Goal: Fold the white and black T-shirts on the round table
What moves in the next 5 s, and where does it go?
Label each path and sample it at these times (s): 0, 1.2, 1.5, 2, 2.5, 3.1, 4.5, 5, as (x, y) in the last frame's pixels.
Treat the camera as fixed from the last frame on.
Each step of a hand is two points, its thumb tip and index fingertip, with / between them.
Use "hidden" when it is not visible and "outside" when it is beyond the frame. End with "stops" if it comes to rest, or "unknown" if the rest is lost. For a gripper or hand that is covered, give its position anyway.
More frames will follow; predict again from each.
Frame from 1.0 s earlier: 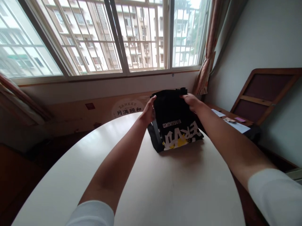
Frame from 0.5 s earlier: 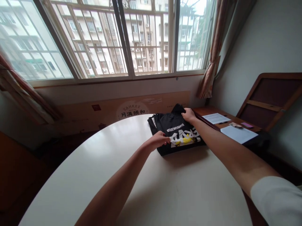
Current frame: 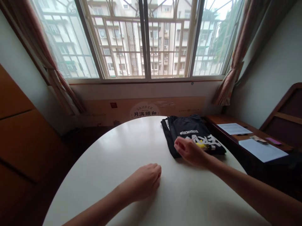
left hand: (159, 175)/(158, 180) (160, 203)/(159, 166) (164, 206)/(160, 167) (162, 206)/(159, 165) (161, 207)/(159, 166) (162, 208)/(158, 166) (162, 206)/(159, 165) (160, 197)/(160, 170)
right hand: (176, 145)/(178, 148) (160, 203)/(155, 167) (160, 208)/(155, 167) (160, 206)/(155, 167) (159, 206)/(154, 168) (159, 207)/(155, 167) (160, 206)/(154, 167) (161, 201)/(155, 168)

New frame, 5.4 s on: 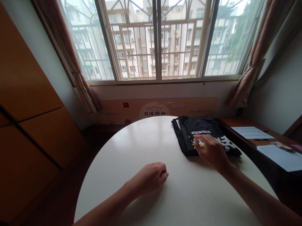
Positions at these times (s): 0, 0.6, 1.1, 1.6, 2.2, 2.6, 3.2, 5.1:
black T-shirt with white and yellow print: (207, 134) (188, 127) (158, 165) (129, 134) (147, 131) (137, 128) (127, 131) (127, 131)
plain black T-shirt: (189, 148) (189, 148) (189, 148) (189, 148) (208, 135) (203, 132) (179, 112) (135, 123)
cream white T-shirt: hidden hidden hidden hidden hidden hidden (202, 145) (195, 133)
left hand: (166, 175)/(163, 180) (167, 168)/(168, 164) (150, 147)/(152, 151) (138, 102)/(136, 109) (149, 130)/(142, 123) (135, 135)/(135, 127) (181, 129)/(176, 124) (159, 127)/(155, 132)
right hand: (196, 142)/(193, 139) (187, 125)/(187, 130) (161, 124)/(163, 130) (171, 125)/(175, 130) (197, 133)/(195, 130) (197, 120)/(197, 116) (191, 97)/(192, 97) (190, 119)/(192, 120)

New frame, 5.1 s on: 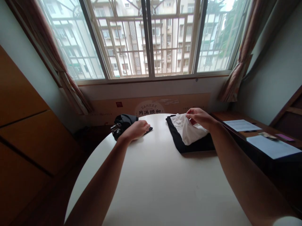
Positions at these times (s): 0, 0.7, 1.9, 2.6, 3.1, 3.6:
cream white T-shirt: (189, 129) (170, 117) (144, 137) (150, 139) (126, 111) (132, 121)
large plain black T-shirt: (196, 145) (196, 145) (196, 145) (196, 145) (196, 145) (195, 133)
left hand: (152, 126)/(148, 131) (155, 114)/(155, 122) (127, 102)/(128, 108) (156, 129)/(154, 119) (117, 106)/(113, 104) (128, 122)/(125, 119)
right hand: (183, 116)/(186, 117) (178, 95)/(185, 98) (159, 117)/(160, 122) (164, 114)/(168, 118) (166, 117)/(167, 122) (191, 133)/(190, 131)

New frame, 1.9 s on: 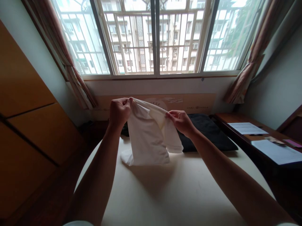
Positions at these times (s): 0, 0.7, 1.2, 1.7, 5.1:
cream white T-shirt: (149, 133) (154, 136) (132, 106) (136, 117) (150, 119)
large plain black T-shirt: (208, 133) (208, 133) (208, 133) (199, 133) (128, 102)
left hand: (133, 98)/(133, 104) (160, 127)/(158, 117) (123, 102)/(119, 100) (131, 118)/(129, 115) (110, 59)/(111, 63)
right hand: (164, 114)/(165, 120) (169, 112)/(173, 116) (171, 115)/(171, 120) (195, 133)/(194, 130) unknown

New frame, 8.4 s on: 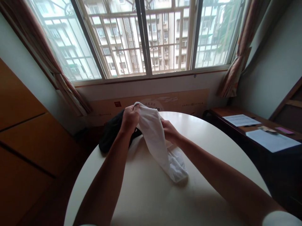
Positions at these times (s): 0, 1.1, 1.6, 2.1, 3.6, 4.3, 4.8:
bright white T-shirt: (158, 139) (158, 125) (139, 122) (128, 121) (124, 124) stops
left hand: (139, 103)/(138, 112) (136, 108)/(137, 111) unknown
right hand: (150, 128)/(151, 130) (177, 109)/(179, 108) (177, 113)/(176, 112) (175, 130)/(176, 131) (167, 168)/(162, 151) (169, 178)/(163, 153) (169, 177)/(163, 152)

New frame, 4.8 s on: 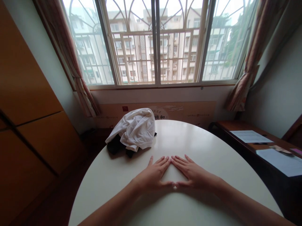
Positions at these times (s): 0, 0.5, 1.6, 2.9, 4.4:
right hand: (174, 187)/(169, 160) (174, 186)/(169, 160) (173, 186)/(169, 160) (173, 186)/(168, 160) (182, 156)/(191, 163)

